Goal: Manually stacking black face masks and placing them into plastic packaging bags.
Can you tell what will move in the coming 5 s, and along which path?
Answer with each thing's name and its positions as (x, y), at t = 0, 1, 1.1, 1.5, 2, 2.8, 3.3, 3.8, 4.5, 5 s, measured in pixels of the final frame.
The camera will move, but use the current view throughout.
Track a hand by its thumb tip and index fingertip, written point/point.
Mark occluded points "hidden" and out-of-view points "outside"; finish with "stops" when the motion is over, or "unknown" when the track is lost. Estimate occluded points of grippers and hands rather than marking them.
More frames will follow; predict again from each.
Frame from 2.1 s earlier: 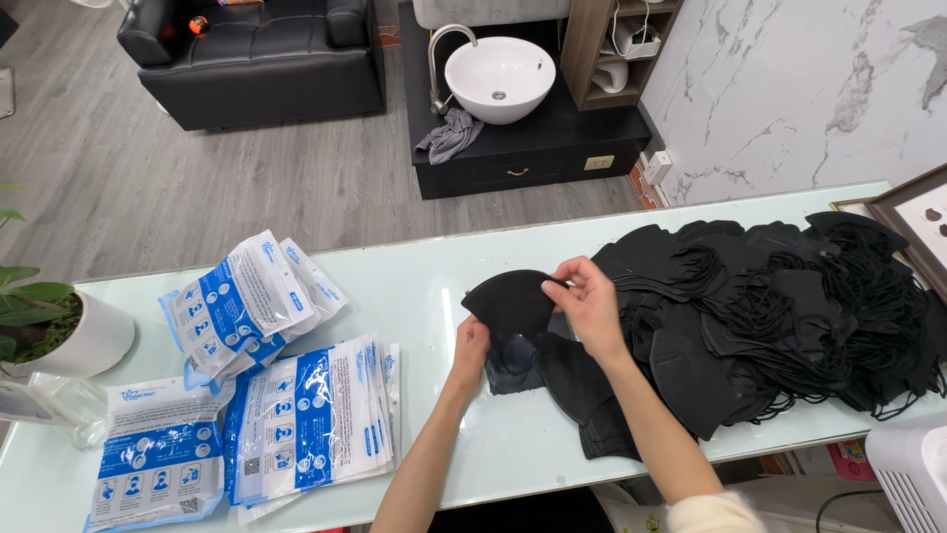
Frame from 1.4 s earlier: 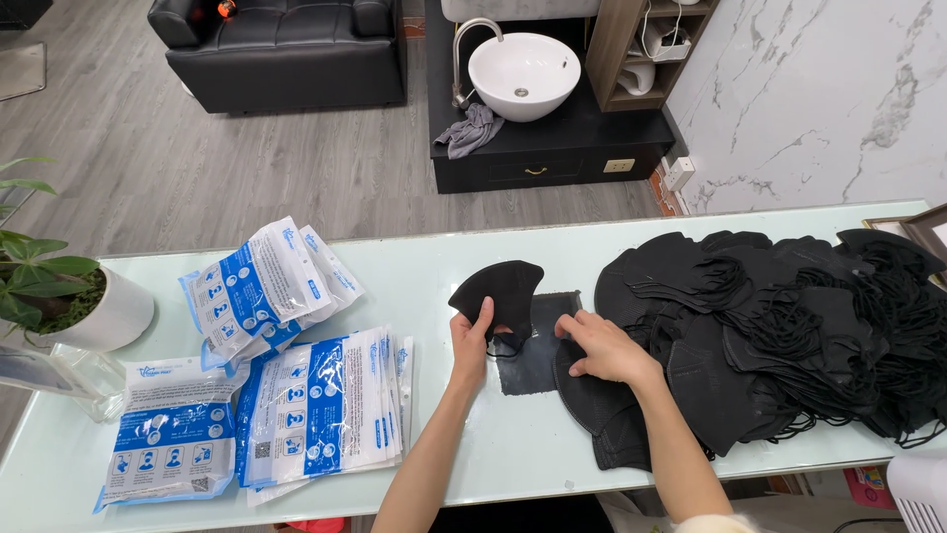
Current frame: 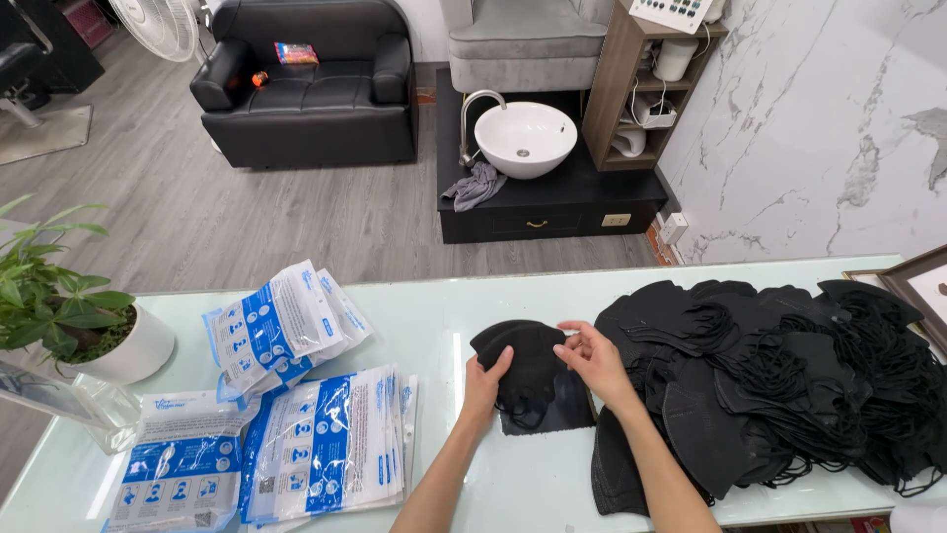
black face mask: (618, 462) (611, 446) (609, 443) (604, 442) (565, 396) (529, 362) hidden hidden hidden hidden
black face mask: hidden hidden hidden hidden (610, 451) (610, 451) (610, 451) (610, 451) (602, 443) (568, 380)
left hand: (518, 339)/(522, 343) (507, 341)/(512, 335) (508, 340)/(512, 333) (505, 339)/(511, 334) (488, 328)/(494, 368) (518, 345)/(520, 344) (529, 357)/(527, 338) (518, 346)/(520, 341) stops
right hand: (555, 349)/(559, 329) (606, 416)/(606, 403) (604, 413)/(601, 396) (603, 412)/(603, 399) (586, 357)/(587, 353) (544, 325)/(543, 318) (539, 332)/(529, 320) (577, 360)/(575, 334) (607, 427)/(604, 409) (600, 355)/(587, 347)

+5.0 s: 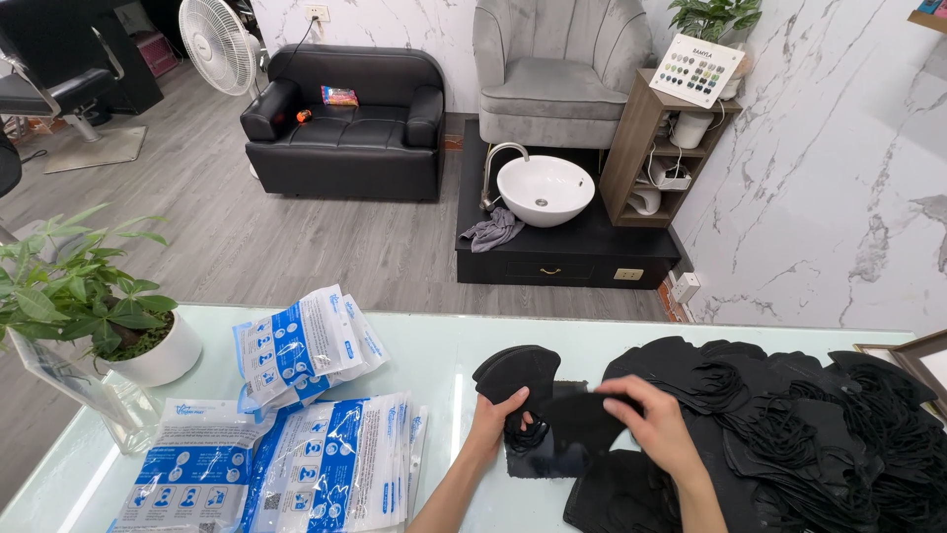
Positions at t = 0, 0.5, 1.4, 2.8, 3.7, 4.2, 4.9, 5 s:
black face mask: (577, 422) (532, 411) (534, 389) hidden hidden hidden hidden hidden
black face mask: (610, 496) (610, 496) (610, 496) (598, 491) (603, 466) (539, 423) (530, 388) hidden
left hand: (529, 389)/(527, 385) (497, 362)/(530, 365) (534, 379)/(533, 388) (537, 387)/(534, 378) (528, 381)/(528, 380) (511, 366)/(519, 357) (541, 393)/(539, 386) (545, 398)/(543, 391)
right hand: (608, 403)/(596, 393) (545, 384)/(541, 377) (555, 359)/(553, 338) (619, 504)/(589, 443) (623, 457)/(619, 455) (557, 395)/(550, 393) (553, 353)/(553, 335) (555, 353)/(548, 343)

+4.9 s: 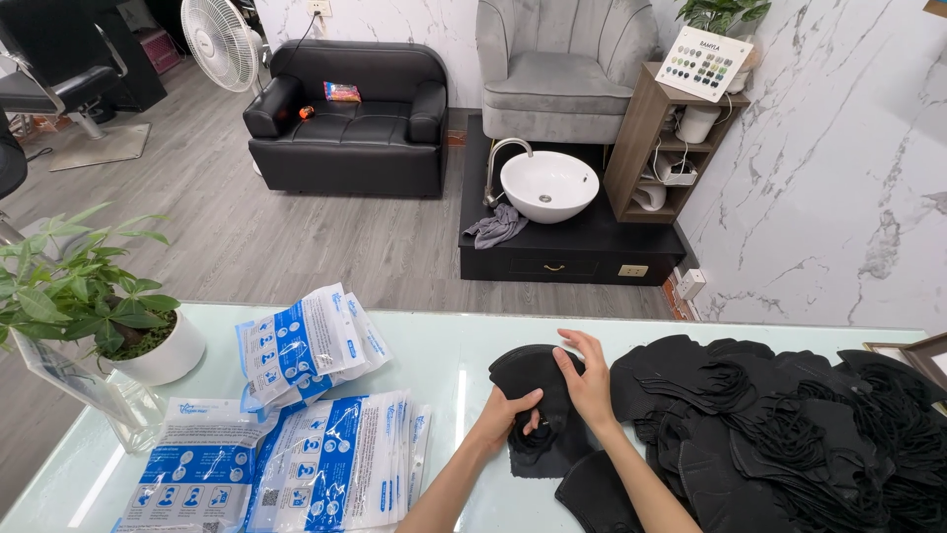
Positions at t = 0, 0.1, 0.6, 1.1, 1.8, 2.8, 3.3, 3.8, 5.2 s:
stack of black face masks: (533, 382) (533, 384) (530, 380) (525, 372) (521, 368) (527, 370) (523, 379) (523, 377) (522, 359)
black face mask: (595, 493) (595, 493) (595, 493) (599, 490) (569, 412) (531, 375) hidden hidden hidden
left hand: (545, 390)/(543, 383) (549, 395)/(547, 388) (543, 386)/(538, 384) (535, 377)/(526, 392) (533, 376)/(528, 384) (530, 371)/(533, 377) outside/(695, 514) outside/(624, 515) (518, 354)/(532, 368)
right hand: (557, 350)/(557, 332) (559, 350)/(552, 340) (570, 354)/(566, 335) (606, 498)/(592, 461) (575, 392)/(574, 388) (538, 358)/(544, 342) (531, 363)/(532, 353) (535, 361)/(540, 355) (599, 485)/(588, 442)

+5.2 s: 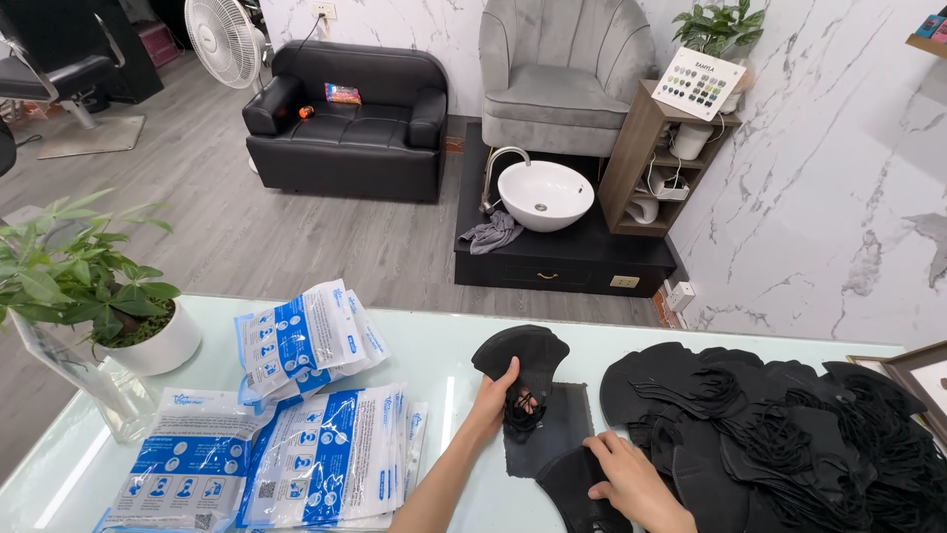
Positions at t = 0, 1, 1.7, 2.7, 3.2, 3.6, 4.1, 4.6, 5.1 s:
stack of black face masks: (522, 361) (515, 351) (534, 380) (526, 374) (528, 373) (527, 370) (529, 378) stops
black face mask: (577, 486) (535, 420) (539, 382) hidden hidden hidden hidden hidden hidden
black face mask: hidden (578, 485) (578, 485) (578, 485) (573, 480) (572, 466) (538, 382) hidden hidden
left hand: (519, 356)/(532, 371) (500, 348)/(509, 348) (502, 357)/(556, 394) (532, 371)/(530, 380) (533, 370)/(533, 375) (534, 371)/(533, 373) (490, 355)/(543, 378) (546, 391)/(541, 381) (539, 383)/(535, 380)
right hand: (594, 490)/(584, 447) (547, 383)/(543, 378) (569, 351)/(567, 350) (581, 419)/(586, 382) (591, 485)/(587, 438) (600, 439)/(591, 427) (567, 364)/(565, 355) (564, 364)/(563, 343) (574, 410)/(581, 378)

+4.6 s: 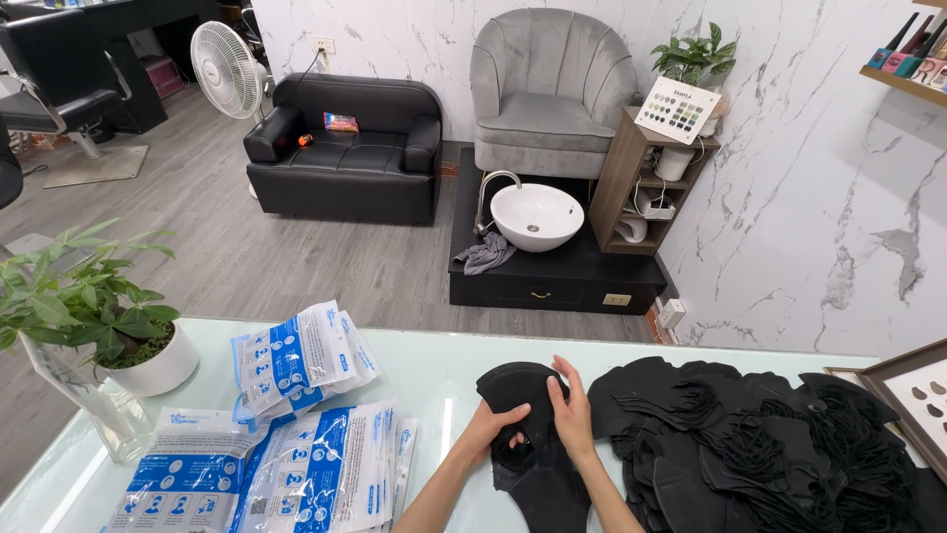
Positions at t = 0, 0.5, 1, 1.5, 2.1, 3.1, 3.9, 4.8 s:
black face mask: (552, 500) (552, 500) (551, 496) (550, 478) (543, 481) (546, 467) (520, 396) hidden
left hand: (533, 404)/(529, 395) (526, 396)/(522, 394) (527, 395)/(524, 395) (525, 394)/(522, 393) (525, 394)/(521, 394) (524, 392)/(522, 393) (478, 371)/(535, 399) (523, 396)/(523, 396)
right hand: (550, 378)/(550, 358) (561, 423)/(568, 393) (572, 507)/(572, 468) (574, 465)/(570, 454) (564, 463)/(561, 453) (565, 455)/(565, 454) (548, 369)/(547, 365) (551, 381)/(556, 356)

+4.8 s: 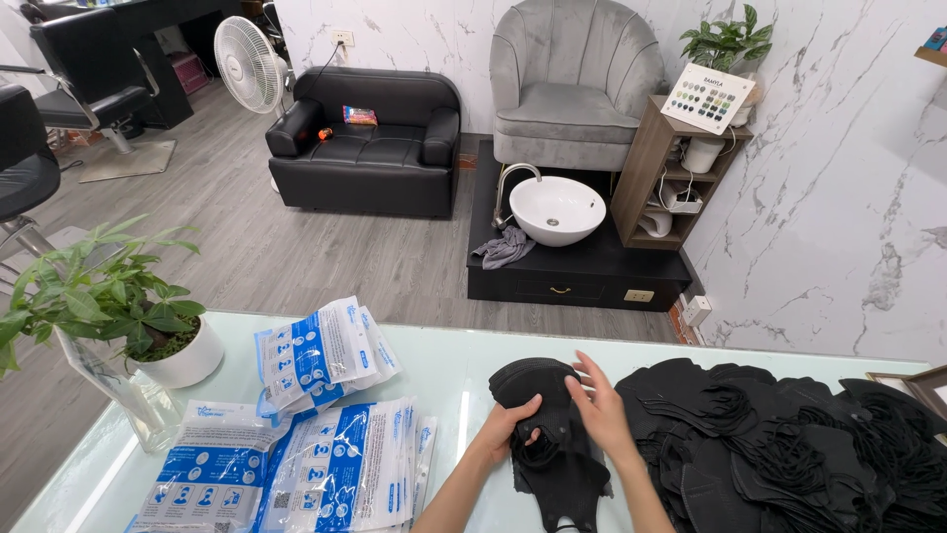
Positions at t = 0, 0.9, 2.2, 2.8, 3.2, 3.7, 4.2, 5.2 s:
black face mask: (565, 486) (564, 488) (537, 397) hidden hidden hidden hidden hidden
left hand: (543, 396)/(543, 395) (546, 399)/(543, 397) (485, 370)/(546, 385) (548, 404)/(547, 399) (547, 401)/(543, 406) (545, 399)/(542, 404) stops
right hand: (572, 381)/(577, 356) (600, 473)/(600, 470) (567, 374)/(564, 370) (564, 372)/(555, 359) (570, 371)/(567, 355) (660, 371)/(681, 347) (654, 385)/(662, 371) (649, 384)/(648, 383)

